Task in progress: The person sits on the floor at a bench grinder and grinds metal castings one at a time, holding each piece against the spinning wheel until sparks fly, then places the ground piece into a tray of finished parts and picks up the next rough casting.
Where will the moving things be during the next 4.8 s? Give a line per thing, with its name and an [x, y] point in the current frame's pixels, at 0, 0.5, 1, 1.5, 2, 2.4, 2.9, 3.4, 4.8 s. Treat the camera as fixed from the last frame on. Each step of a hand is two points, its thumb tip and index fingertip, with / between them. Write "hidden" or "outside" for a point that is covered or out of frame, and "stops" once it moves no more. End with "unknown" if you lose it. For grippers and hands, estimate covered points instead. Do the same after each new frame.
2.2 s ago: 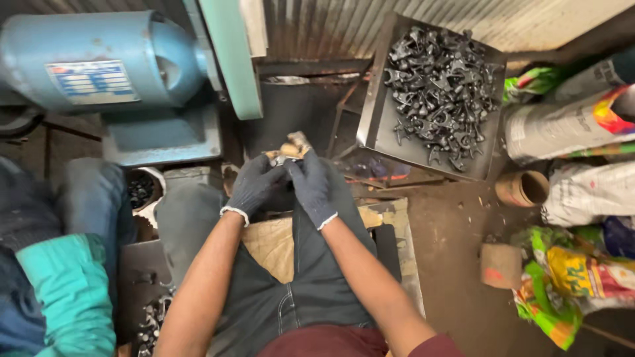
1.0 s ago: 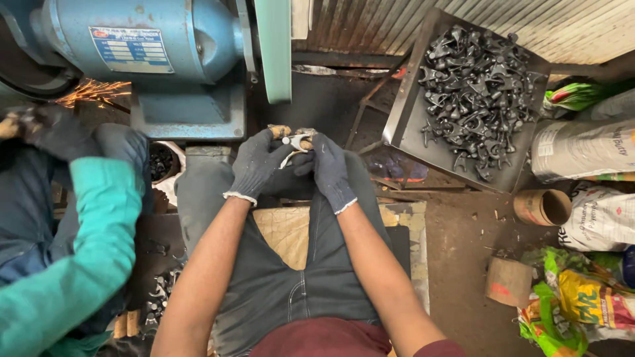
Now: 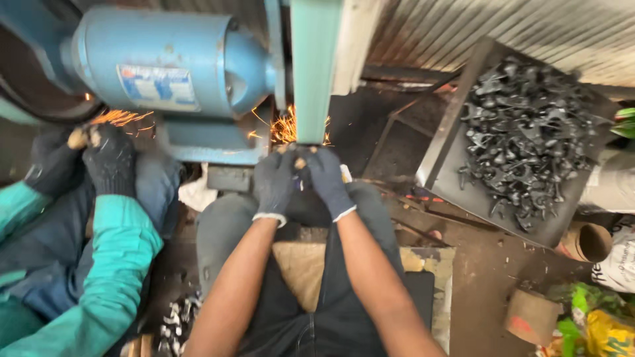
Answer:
forked metal casting: [301, 152] [325, 160] [334, 151] [314, 167] [315, 155] [318, 150] [309, 164] [309, 149] [319, 175]
left hand: [295, 150]/[294, 159] [318, 159]/[316, 148] [326, 154]/[321, 157] [309, 156]/[309, 151] [311, 150]/[308, 160] [315, 159]/[309, 158] [305, 160]/[301, 161] [304, 156]/[305, 158] [313, 175]/[319, 178]
right hand: [307, 152]/[304, 148] [331, 166]/[329, 157] [340, 154]/[337, 148] [324, 159]/[322, 155] [320, 158]/[317, 162] [327, 153]/[321, 152] [318, 159]/[314, 163] [320, 150]/[317, 150] [312, 193]/[309, 165]

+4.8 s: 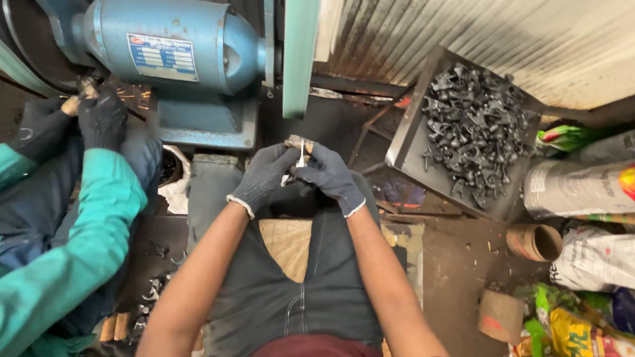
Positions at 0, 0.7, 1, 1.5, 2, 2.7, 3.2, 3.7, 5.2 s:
forked metal casting: [301, 156] [297, 141] [296, 132] [301, 153] [296, 134] [307, 129] hidden hidden hidden
forked metal casting: hidden hidden hidden hidden hidden hidden hidden [419, 149] [295, 150]
left hand: [295, 154]/[301, 160] [289, 144]/[292, 151] [287, 139]/[283, 150] [292, 146]/[294, 155] [291, 138]/[291, 139] [304, 138]/[308, 134] [305, 162]/[298, 159] [314, 178]/[307, 180] [298, 154]/[281, 157]
right hand: [294, 171]/[291, 147] [294, 151]/[287, 137] [292, 143]/[288, 132] [294, 164]/[290, 143] [291, 145]/[288, 139] [314, 117]/[315, 112] [415, 159]/[427, 154] [414, 154]/[424, 142] [307, 151]/[300, 148]

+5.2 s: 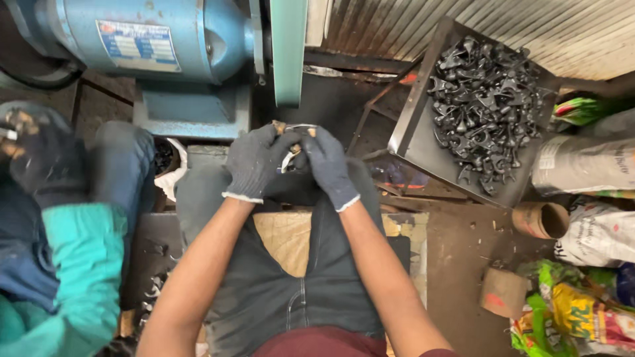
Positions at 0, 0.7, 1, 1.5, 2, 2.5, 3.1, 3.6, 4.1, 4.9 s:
forked metal casting: [294, 139] [312, 126] [291, 130] [312, 130] [291, 121] [302, 125] [289, 139] [296, 126] [305, 121] [290, 137]
left hand: [297, 143]/[279, 146] [300, 125]/[298, 128] [287, 125]/[284, 127] [303, 129]/[292, 137] [281, 121]/[284, 127] [297, 123]/[293, 132] [282, 131]/[278, 133] [289, 127]/[285, 134] [303, 122]/[301, 129] [288, 144]/[291, 145]
right hand: [306, 140]/[298, 137] [316, 129]/[312, 124] [303, 132]/[298, 127] [317, 132]/[317, 125] [296, 125]/[294, 124] [307, 129]/[303, 132] [299, 132]/[295, 135] [304, 127]/[300, 126] [315, 121]/[311, 120] [287, 152]/[281, 130]

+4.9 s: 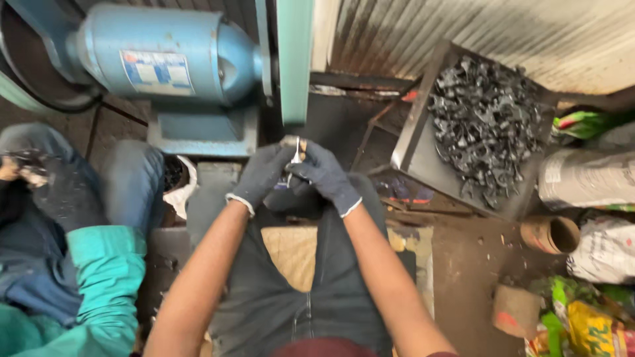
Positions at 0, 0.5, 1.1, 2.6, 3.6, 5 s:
forked metal casting: [297, 155] [299, 140] [297, 141] [311, 134] hidden hidden
left hand: [295, 161]/[297, 162] [291, 152]/[292, 153] [290, 137]/[287, 142] [303, 140]/[310, 140] [328, 188]/[312, 189] [330, 216]/[325, 203]
right hand: [294, 169]/[288, 148] [294, 150]/[287, 140] [291, 149]/[286, 137] [317, 123]/[317, 116] [453, 189]/[470, 195] [409, 166]/[427, 159]

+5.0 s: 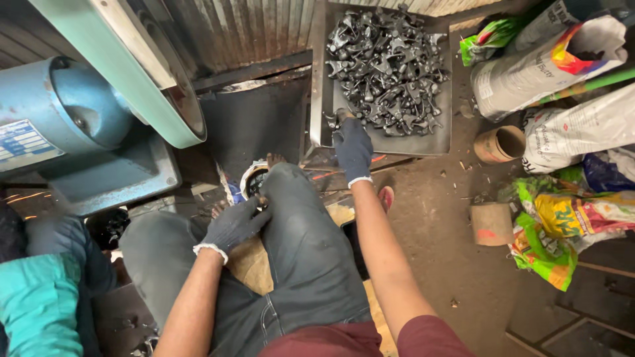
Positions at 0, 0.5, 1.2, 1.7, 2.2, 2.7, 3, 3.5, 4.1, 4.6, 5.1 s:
forked metal casting: hidden [342, 116] [240, 180] [204, 161] [236, 153] [227, 144] [226, 160] [210, 156] [224, 157] [212, 167] [219, 154]
left hand: [271, 213]/[265, 201] [269, 210]/[265, 201] [237, 186]/[225, 173] [193, 158]/[195, 169] [222, 158]/[223, 157] [217, 150]/[217, 160] [221, 163]/[216, 171] [200, 155]/[206, 155] [216, 170]/[212, 171] [202, 167]/[202, 172] [213, 159]/[211, 166]
right hand: [336, 135]/[349, 122] [340, 124]/[350, 110] [249, 187]/[247, 183] [210, 163]/[210, 165] [242, 157]/[237, 153] [232, 148]/[227, 146] [232, 166]/[230, 160] [218, 157]/[217, 159] [228, 155]/[223, 157] [224, 164]/[223, 167] [225, 151]/[223, 153]

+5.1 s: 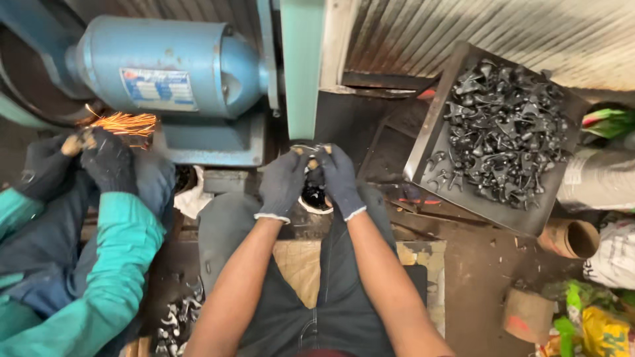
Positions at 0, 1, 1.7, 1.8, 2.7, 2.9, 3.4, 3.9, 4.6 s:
forked metal casting: [312, 152] [313, 174] [307, 149] [310, 154] [309, 161] [305, 150] [327, 154] [326, 157] [325, 148]
left hand: [305, 155]/[298, 160] [300, 170]/[299, 167] [297, 152]/[299, 163] [301, 157]/[300, 164] [302, 160]/[300, 169] [297, 155]/[301, 161] [311, 167]/[308, 173] [316, 168]/[311, 173] [314, 168]/[310, 162]
right hand: [319, 152]/[315, 152] [313, 185]/[312, 158] [306, 154]/[300, 150] [306, 165]/[298, 152] [305, 176]/[301, 157] [300, 156]/[297, 154] [320, 167]/[323, 143] [330, 160]/[331, 151] [332, 142]/[332, 134]

